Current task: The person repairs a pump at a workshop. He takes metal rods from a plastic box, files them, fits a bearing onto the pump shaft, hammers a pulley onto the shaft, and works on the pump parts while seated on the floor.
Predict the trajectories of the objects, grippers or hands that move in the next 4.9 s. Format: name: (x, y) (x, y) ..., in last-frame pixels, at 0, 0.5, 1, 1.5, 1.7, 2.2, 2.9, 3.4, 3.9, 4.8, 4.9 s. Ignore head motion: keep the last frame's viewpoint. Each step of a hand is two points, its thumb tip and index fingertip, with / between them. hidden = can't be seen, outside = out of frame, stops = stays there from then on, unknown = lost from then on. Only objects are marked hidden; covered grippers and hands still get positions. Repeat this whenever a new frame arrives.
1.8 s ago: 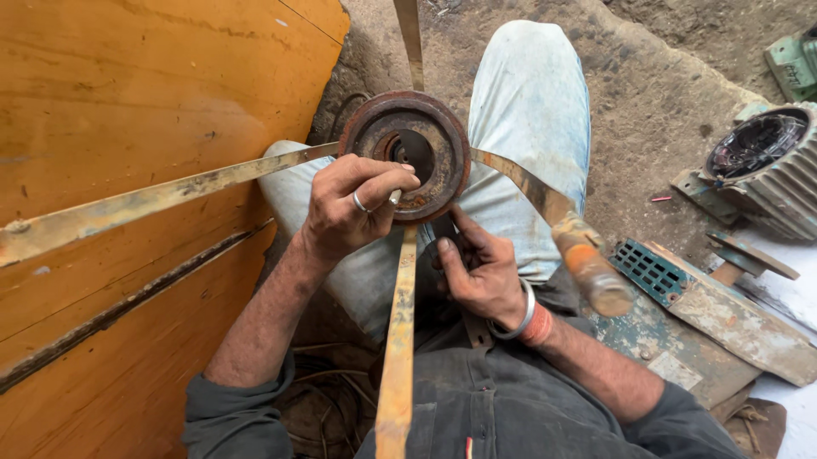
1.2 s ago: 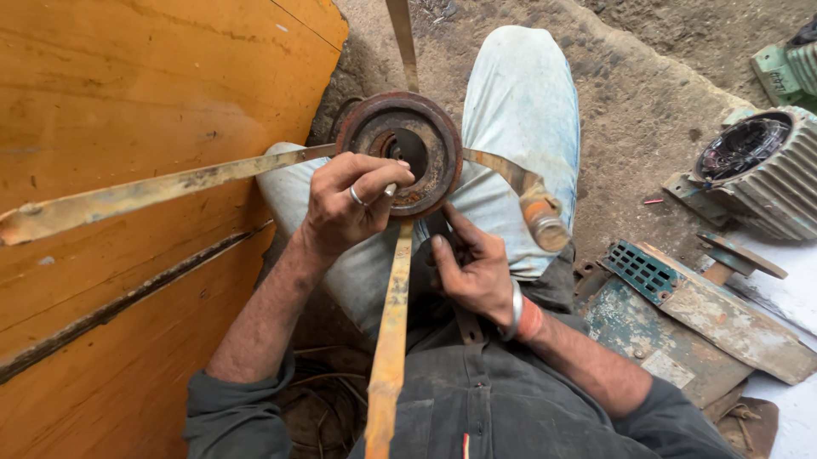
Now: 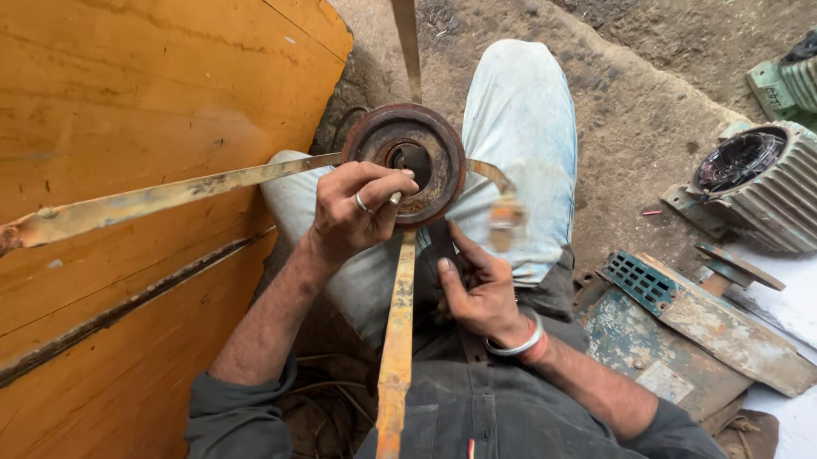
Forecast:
thin metal rod: (396, 198) (399, 195) (394, 192) (389, 193) (389, 191) (266, 262) (293, 372) (300, 385) (276, 382) (297, 304) (304, 302)
bunch of small metal rings: hidden hidden hidden hidden hidden hidden (264, 410) (262, 429) (248, 417) (335, 314) (339, 313)
flat rusty metal strip: (465, 319) (469, 327) (470, 321) (469, 326) (481, 335) (465, 330) (436, 320) (505, 286) stops
left hand: (407, 188)/(408, 180) (409, 187)/(411, 178) (413, 187)/(409, 177) (410, 185)/(406, 177) (410, 181)/(406, 174) (278, 266)/(246, 266) (295, 383)/(264, 384) (301, 394)/(266, 396) (274, 397)/(246, 385) (284, 291)/(320, 326) (291, 289)/(323, 320)
right hand: (441, 257)/(447, 216) (442, 256)/(446, 213) (443, 248)/(448, 209) (438, 250)/(442, 210) (449, 257)/(450, 215) (523, 308)/(504, 280) (435, 345)/(420, 322) (405, 321)/(385, 315) (381, 335)/(367, 326) (358, 315)/(341, 290) (363, 313)/(352, 291)

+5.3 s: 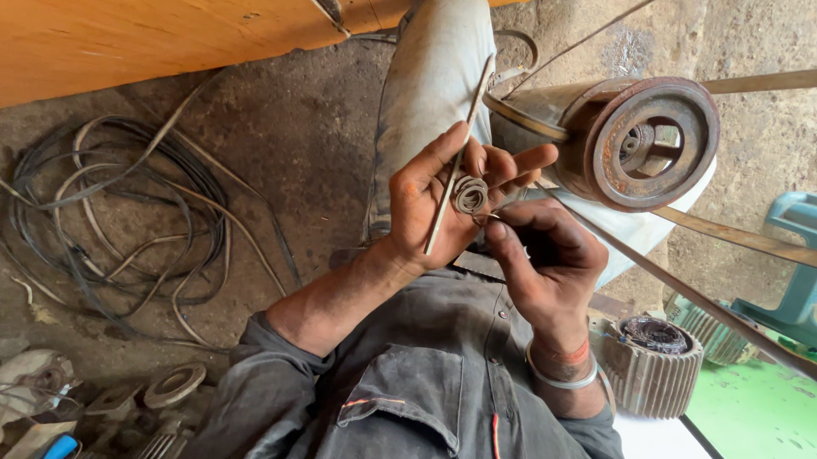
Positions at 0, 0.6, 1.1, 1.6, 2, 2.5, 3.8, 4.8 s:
thin metal rod: (460, 154) (463, 170) (457, 167) (473, 176) (479, 186) (473, 176) (420, 187) (422, 177)
bunch of small metal rings: (470, 195) (467, 207) (473, 200) (483, 211) (479, 212) (484, 209) (475, 216) (471, 213)
left hand: (454, 127)/(469, 179) (456, 143)/(470, 190) (447, 142)/(464, 189) (468, 149)/(476, 197) (475, 161)/(473, 224) (473, 149)/(459, 208) (464, 228)/(467, 236) (462, 223)/(468, 235)
right hand: (495, 223)/(502, 215) (473, 220)/(485, 206) (500, 205)/(498, 199) (480, 234)/(505, 198) (477, 231)/(498, 205) (479, 234)/(503, 213) (471, 231)/(491, 209) (469, 238)/(490, 208)

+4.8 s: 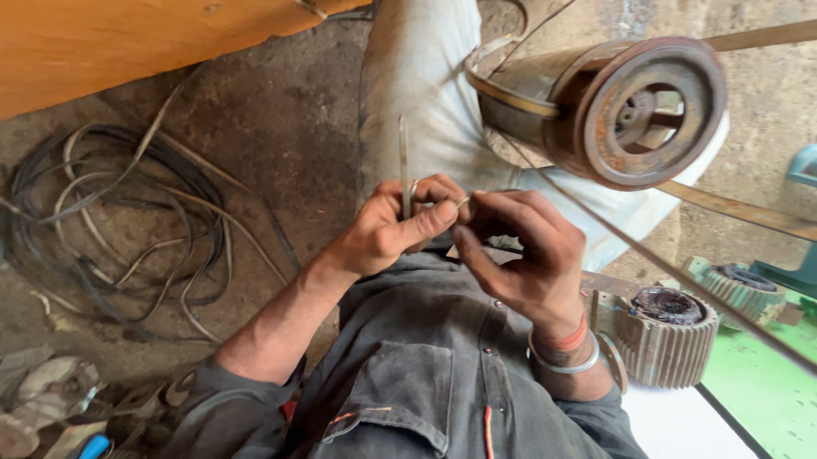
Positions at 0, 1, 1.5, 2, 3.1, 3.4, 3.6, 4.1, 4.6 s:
thin metal rod: (405, 168) (444, 174) (448, 196) (464, 206) (445, 188) (439, 181) (365, 191) (364, 212) (362, 236)
bunch of small metal rings: (460, 203) (480, 219) (487, 225) (502, 224) hidden hidden hidden hidden hidden
left hand: (450, 214)/(458, 225) (476, 215)/(474, 218) (477, 226)/(482, 226) (498, 230)/(503, 225) (609, 319)/(601, 72) (500, 251)/(482, 158) (411, 212)/(377, 161) (322, 170)/(299, 158) (401, 235)/(370, 249)
right hand: (459, 229)/(478, 197) (472, 207)/(487, 179) (497, 237)/(491, 222) (508, 230)/(502, 222) (707, 47)/(704, 43) outside outside outside (696, 116)/(699, 110)

